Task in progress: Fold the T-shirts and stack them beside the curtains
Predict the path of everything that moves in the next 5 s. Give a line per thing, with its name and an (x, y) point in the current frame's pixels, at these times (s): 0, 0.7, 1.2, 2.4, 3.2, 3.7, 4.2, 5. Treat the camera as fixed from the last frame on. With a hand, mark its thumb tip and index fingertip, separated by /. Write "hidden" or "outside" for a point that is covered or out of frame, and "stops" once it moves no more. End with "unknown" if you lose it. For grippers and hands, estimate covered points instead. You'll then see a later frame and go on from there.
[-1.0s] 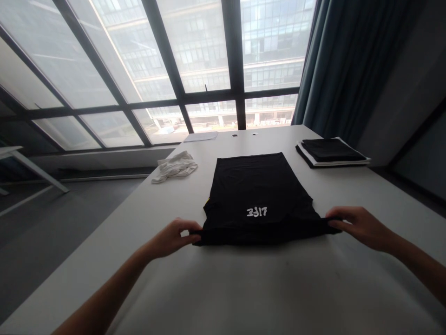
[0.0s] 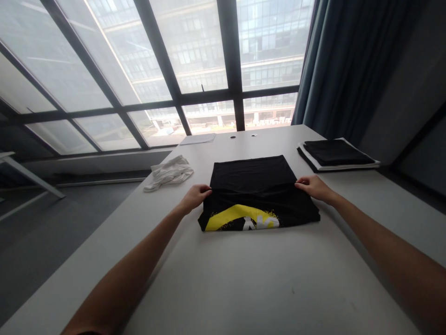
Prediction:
left hand: (215, 192)/(213, 195) (225, 190)/(230, 188) (235, 190)/(237, 184) (248, 205)/(247, 193) (205, 230)/(201, 231) (206, 229)/(203, 230) (204, 225)/(201, 228) (216, 233)/(220, 214)
right hand: (294, 185)/(295, 187) (293, 181)/(293, 183) (279, 180)/(280, 180) (283, 190)/(280, 184) (315, 216)/(319, 219) (316, 218)/(320, 220) (318, 214)/(324, 218) (303, 218)/(295, 202)

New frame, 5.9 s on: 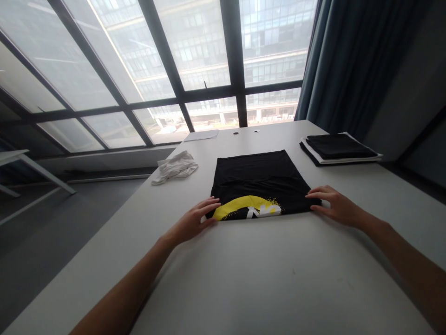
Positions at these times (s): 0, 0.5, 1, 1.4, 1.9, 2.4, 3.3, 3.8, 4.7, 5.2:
black T-shirt with yellow and white print: (259, 186) (259, 186) (259, 186) (259, 187) (259, 187) (258, 187) (258, 185) (258, 186) (262, 218) (263, 198)
left hand: (215, 217)/(221, 205) (215, 221)/(220, 212) (202, 204)/(200, 206) (207, 211)/(206, 213) (212, 210)/(218, 203) (214, 223)/(219, 212) (212, 212)/(217, 210) (212, 217)/(218, 214) (192, 239)/(193, 240) (215, 180)/(215, 181)
right hand: (311, 205)/(306, 198) (314, 210)/(311, 205) (316, 200)/(315, 201) (317, 200)/(316, 203) (320, 197)/(319, 198) (315, 211)/(311, 204) (318, 204)/(310, 200) (318, 206)/(310, 203) (360, 229)/(350, 225) (306, 168)/(301, 167)

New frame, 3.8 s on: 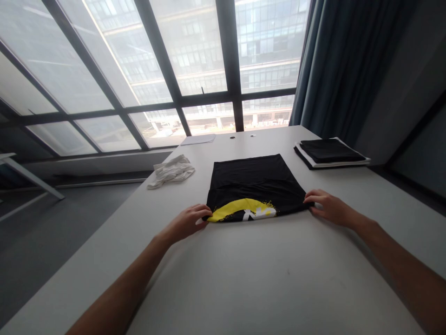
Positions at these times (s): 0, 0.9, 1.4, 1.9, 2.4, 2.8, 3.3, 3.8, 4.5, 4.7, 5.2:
black T-shirt with yellow and white print: (254, 189) (259, 222) (258, 200) stops
left hand: (209, 221)/(214, 217) (189, 242)/(190, 243) (212, 183)/(212, 184) (219, 186)/(215, 190) (226, 182)/(224, 177) (254, 191)/(253, 182) (253, 189)/(252, 181) (230, 190)/(228, 182) (250, 197)/(251, 186) (252, 203)/(252, 192) (247, 195)/(246, 184)
right hand: (312, 208)/(304, 205) (349, 228)/(340, 225) (300, 171)/(295, 171) (291, 176)/(288, 176) (280, 174)/(279, 171) (258, 188)/(258, 181) (266, 182)/(267, 175) (274, 181)/(277, 173) (257, 188)/(256, 178) (256, 193)/(255, 184) (254, 193)/(255, 184)

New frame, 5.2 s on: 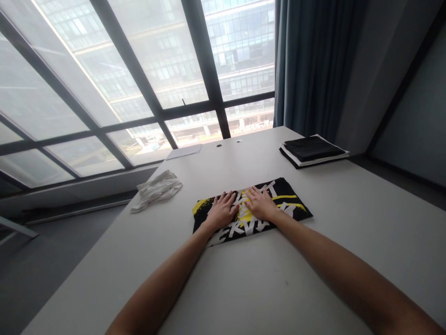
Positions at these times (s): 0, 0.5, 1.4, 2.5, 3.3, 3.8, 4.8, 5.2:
right hand: (245, 201)/(245, 192) (244, 200)/(245, 192) (267, 185)/(272, 178) (268, 185)/(272, 179) (248, 195)/(249, 185) (244, 201)/(245, 192) stops

